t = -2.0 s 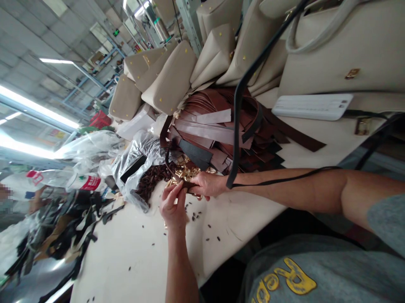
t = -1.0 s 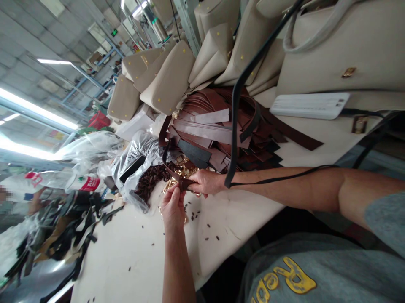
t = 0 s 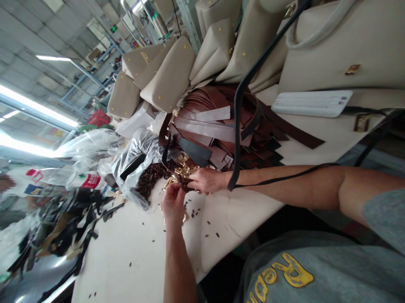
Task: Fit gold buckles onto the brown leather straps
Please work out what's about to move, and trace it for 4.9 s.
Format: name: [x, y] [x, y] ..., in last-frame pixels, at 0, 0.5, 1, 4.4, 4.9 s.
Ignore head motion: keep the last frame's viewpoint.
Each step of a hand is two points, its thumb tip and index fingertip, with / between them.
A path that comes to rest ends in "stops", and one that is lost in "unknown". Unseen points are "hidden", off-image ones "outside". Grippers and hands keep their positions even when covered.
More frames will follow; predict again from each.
brown leather strap: [165, 157] [166, 158] [165, 159] [165, 176] [145, 173]

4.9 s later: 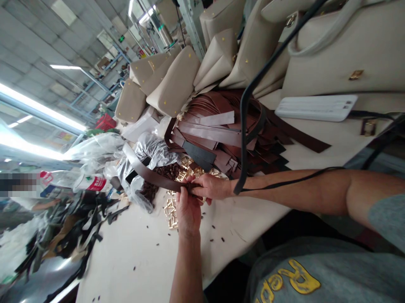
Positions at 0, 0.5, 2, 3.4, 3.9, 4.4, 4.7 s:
brown leather strap: [151, 176] [169, 174] hidden hidden hidden hidden hidden
brown leather strap: hidden hidden hidden [166, 134] [170, 189] [188, 162] [226, 140]

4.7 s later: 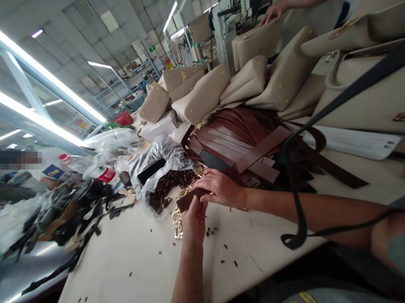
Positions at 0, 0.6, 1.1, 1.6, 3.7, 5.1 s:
brown leather strap: [252, 157] [255, 156] [257, 156] [257, 155] [252, 154] [257, 150]
left hand: [197, 195]/[194, 190] [194, 198]/[193, 194] [197, 201]/[197, 196] [201, 206]/[196, 200] [188, 301]/outside [191, 214]/[190, 219]
right hand: [199, 201]/[193, 189] [203, 202]/[198, 192] [201, 210]/[195, 198] [202, 204]/[203, 201] [206, 208]/[210, 207] [201, 202]/[202, 200]

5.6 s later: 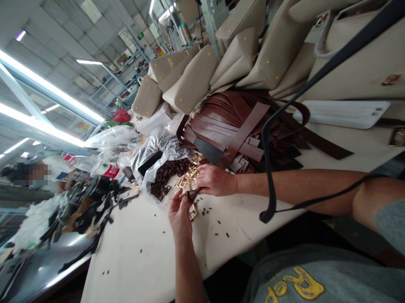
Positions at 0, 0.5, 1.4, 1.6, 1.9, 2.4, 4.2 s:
brown leather strap: [246, 130] [245, 130] [209, 127] [231, 138] [245, 147] [247, 147] hidden
left hand: [187, 196]/[183, 191] [191, 195]/[190, 199] [181, 200]/[187, 197] [188, 199]/[192, 198] [189, 196]/[193, 197] [183, 194]/[186, 197] [186, 189]/[182, 184]
right hand: [197, 191]/[199, 189] [197, 198]/[192, 189] [187, 193]/[183, 196] [197, 193]/[193, 193] [202, 197]/[196, 189] [201, 194]/[202, 191] unknown

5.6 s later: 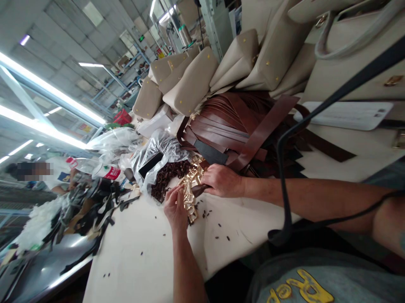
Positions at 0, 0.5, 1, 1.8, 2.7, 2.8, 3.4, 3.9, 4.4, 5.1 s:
brown leather strap: [263, 130] [260, 132] [258, 134] [260, 133] [271, 132] [271, 132] [273, 144] [270, 148] [269, 155] [270, 155]
gold buckle: [181, 188] [188, 185] [181, 184] hidden [192, 187] [197, 185] [195, 184] [197, 185] [201, 186] [205, 192]

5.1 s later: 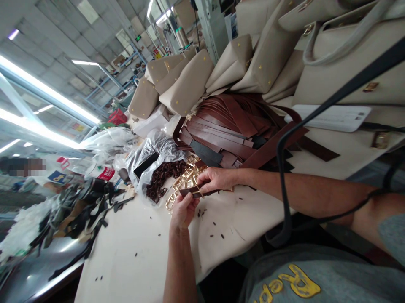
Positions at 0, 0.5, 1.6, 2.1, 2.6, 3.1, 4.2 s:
brown leather strap: [263, 155] [262, 158] [200, 188] [209, 199] [163, 158] [174, 159] [171, 172]
gold buckle: [200, 191] [199, 187] [195, 193] [201, 204] [180, 192] [186, 184] [187, 183]
left hand: [192, 192]/[190, 190] [193, 187]/[190, 187] [190, 198]/[192, 182] [193, 207]/[198, 199] [180, 194]/[184, 189] [191, 187]/[191, 185] [183, 185]/[185, 184]
right hand: [201, 194]/[201, 194] [202, 190]/[204, 192] [194, 193]/[200, 193] [199, 195]/[209, 192] [167, 183]/[167, 184] [184, 188]/[187, 190] unknown

